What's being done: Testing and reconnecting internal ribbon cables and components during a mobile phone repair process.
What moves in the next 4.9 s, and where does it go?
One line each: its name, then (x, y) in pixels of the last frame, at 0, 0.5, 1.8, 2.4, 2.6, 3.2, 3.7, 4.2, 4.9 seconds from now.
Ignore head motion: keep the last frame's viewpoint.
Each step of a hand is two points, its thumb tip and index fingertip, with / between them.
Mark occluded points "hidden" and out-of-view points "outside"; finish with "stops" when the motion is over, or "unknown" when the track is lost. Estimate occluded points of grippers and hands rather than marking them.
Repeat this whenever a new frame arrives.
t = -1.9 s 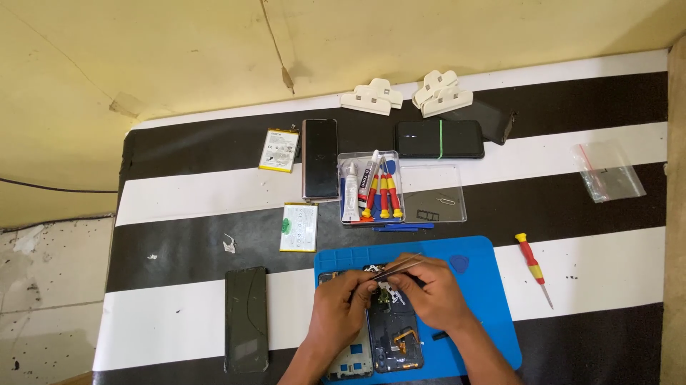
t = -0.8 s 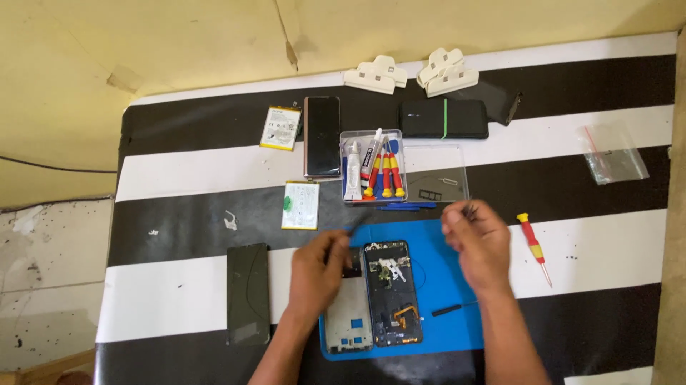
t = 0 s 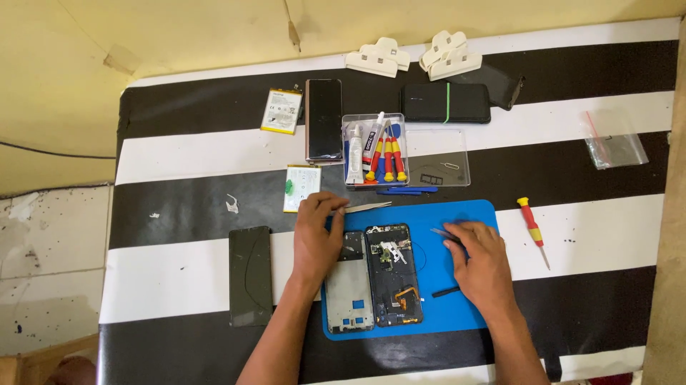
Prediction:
small black cover plate: (387, 229) (387, 229) (387, 229) (384, 229) (384, 229) (425, 222) stops
left hand: (340, 208)/(346, 202) (316, 206)/(325, 200) (344, 233)/(350, 227) (358, 235)/(365, 231) (358, 234)/(365, 231) (361, 233)/(367, 228) (349, 227)/(356, 220) (341, 227)/(345, 220) (340, 232)/(339, 234)
right hand: (448, 242)/(445, 229) (447, 240)/(444, 230) (437, 246)/(438, 224) (402, 242)/(391, 228) (402, 243)/(391, 225) (439, 235)/(433, 216) (443, 226)/(431, 215) (429, 283)/(433, 276) (417, 281)/(424, 278)

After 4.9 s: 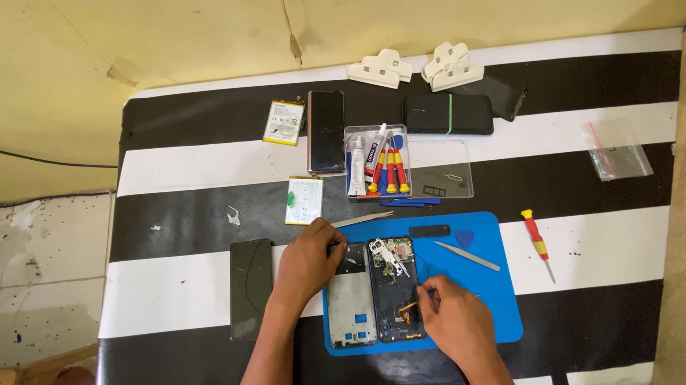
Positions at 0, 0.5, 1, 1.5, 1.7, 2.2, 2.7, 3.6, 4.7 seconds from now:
silver tweezers: (468, 256) (468, 256) (468, 256) (468, 256) (468, 256) (468, 256) (463, 239) (377, 219) (406, 236)
left hand: (341, 244)/(341, 247) (346, 243)/(342, 243) (343, 238)/(341, 238) (349, 235)/(350, 230) (336, 220)/(336, 232) (333, 222)/(336, 212) (334, 223)/(339, 215) (345, 227)/(349, 217) (346, 228)/(352, 219)
right hand: (419, 293)/(426, 291) (423, 291)/(434, 296) (420, 285)/(428, 289) (432, 266)/(435, 264) (452, 246)/(453, 216) (470, 320)/(464, 300) (493, 274)/(496, 261) (425, 280)/(431, 268) (429, 281)/(434, 266)

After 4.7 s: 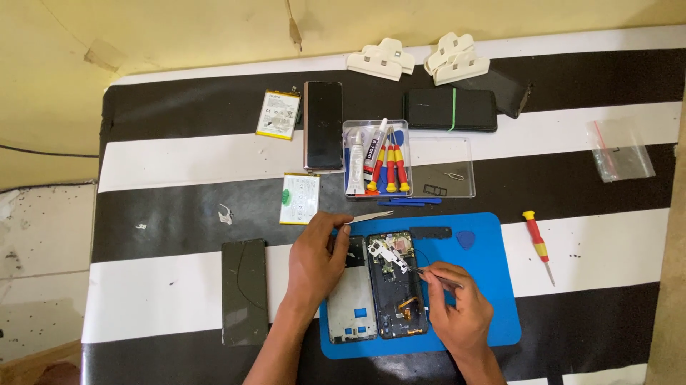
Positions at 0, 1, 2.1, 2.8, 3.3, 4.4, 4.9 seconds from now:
silver tweezers: (437, 277) (516, 284) (439, 282) (442, 279) (445, 276) (422, 285) (501, 283)
silver metal shield bracket: (388, 255) (441, 254) stops
thin metal strip: hidden (403, 260) (403, 260) (398, 265) (406, 269) (394, 258) (451, 265)
left hand: (345, 229)/(351, 220) (343, 226)/(349, 217) (313, 211)/(338, 216) (321, 212)/(340, 216) stops
right hand: (429, 284)/(434, 269) (495, 280)/(504, 271) (428, 284)/(438, 274) (433, 280)/(442, 268) (435, 275)/(443, 268) (424, 300)/(431, 293) (492, 278)/(501, 272)

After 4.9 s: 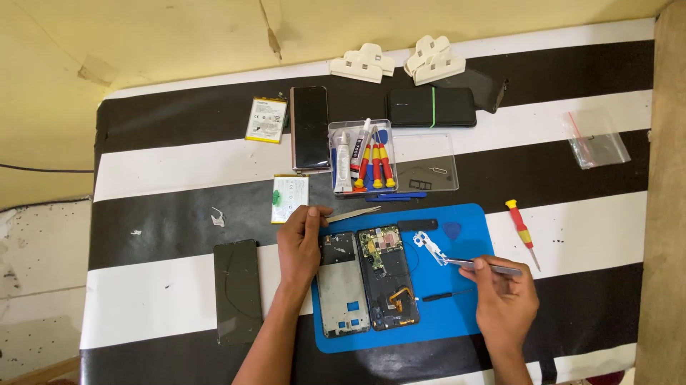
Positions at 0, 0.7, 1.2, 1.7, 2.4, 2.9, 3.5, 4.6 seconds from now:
silver tweezers: (482, 266) (474, 285) (467, 284) (467, 285) stops
grey metal phone midframe: (342, 284) (342, 284) (342, 284) (342, 284) (343, 287) (314, 276) (335, 273) (338, 286)
left hand: (313, 209)/(331, 214) (313, 210)/(330, 220) (315, 210)/(332, 217) (324, 214)/(335, 215) (333, 231)/(336, 236) (311, 217)/(316, 221) (315, 217)/(324, 206) (333, 230)/(340, 219)
right hand: (477, 264)/(485, 258) (471, 281)/(476, 276) (465, 282)/(468, 275) (462, 281)/(465, 275) stops

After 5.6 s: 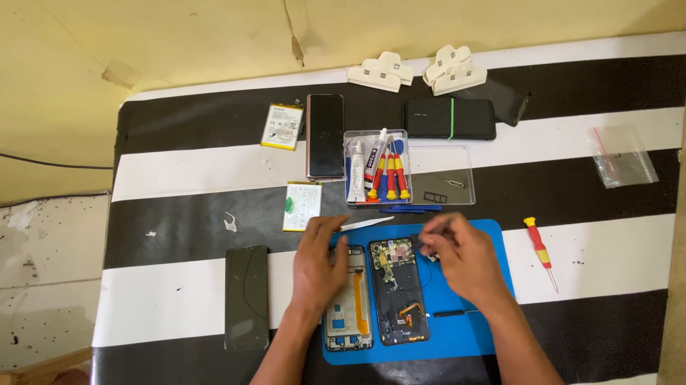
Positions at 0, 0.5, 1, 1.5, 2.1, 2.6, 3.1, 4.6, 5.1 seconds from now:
silver tweezers: (434, 235) (441, 218) (440, 219) (441, 220) (436, 221) (433, 224) (431, 225) (427, 228) (432, 226)
small green circuit board: (386, 272) (386, 272) (386, 272) (386, 272) (386, 272) (386, 272) (386, 272) (377, 270) (376, 261)
left hand: (342, 239)/(350, 218) (350, 240)/(361, 227) (317, 229)/(326, 230) (341, 236)/(348, 229) (354, 242)/(362, 238) (366, 256)/(372, 248) (370, 257)/(372, 248) (364, 244)/(369, 238) (324, 237)/(327, 236)
right hand: (429, 235)/(427, 231) (441, 214)/(439, 212) (443, 213)/(441, 210) (442, 215)/(439, 213) (435, 216)/(434, 219) (431, 220)/(428, 220) (427, 225)/(425, 223) (426, 225)/(422, 225) (430, 221)/(425, 222)

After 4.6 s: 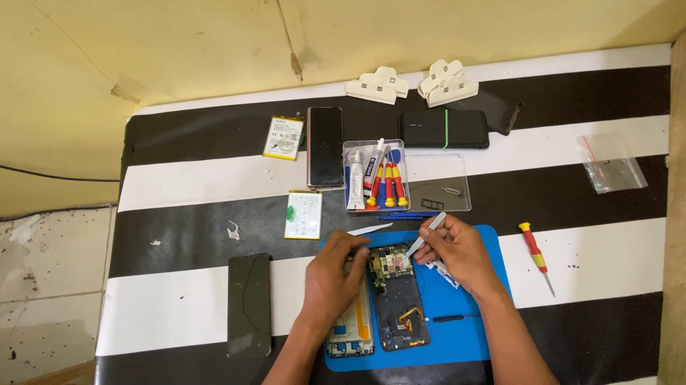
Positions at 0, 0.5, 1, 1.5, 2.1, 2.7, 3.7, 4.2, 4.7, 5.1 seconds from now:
silver tweezers: (426, 234) (430, 232) (436, 227) (437, 227) (431, 231) (405, 249) (398, 232) stops
black phone back housing: (398, 298) (398, 298) (398, 298) (412, 303) stops
phone motherboard with cable: (393, 263) (394, 259) (398, 251) (399, 249) (393, 251) (370, 278) (361, 262) stops
small green circuit board: (377, 276) (376, 267) (380, 256) (379, 250) (374, 249) (349, 288) (339, 284) (338, 310) (348, 330) (356, 337)
left hand: (364, 250)/(369, 244) (325, 244)/(328, 242) (388, 330)/(377, 332) (390, 344)/(381, 334) (341, 299)/(331, 286) (338, 301)/(338, 286) (334, 296)/(314, 266) (338, 318)/(331, 296) (349, 341)/(342, 317) (360, 354)/(355, 325)
right hand: (424, 231)/(420, 231) (428, 227)/(423, 228) (433, 222)/(427, 224) (434, 223)/(429, 222) (427, 227)/(423, 226) (400, 248)/(397, 247) (394, 231)/(392, 229) stops

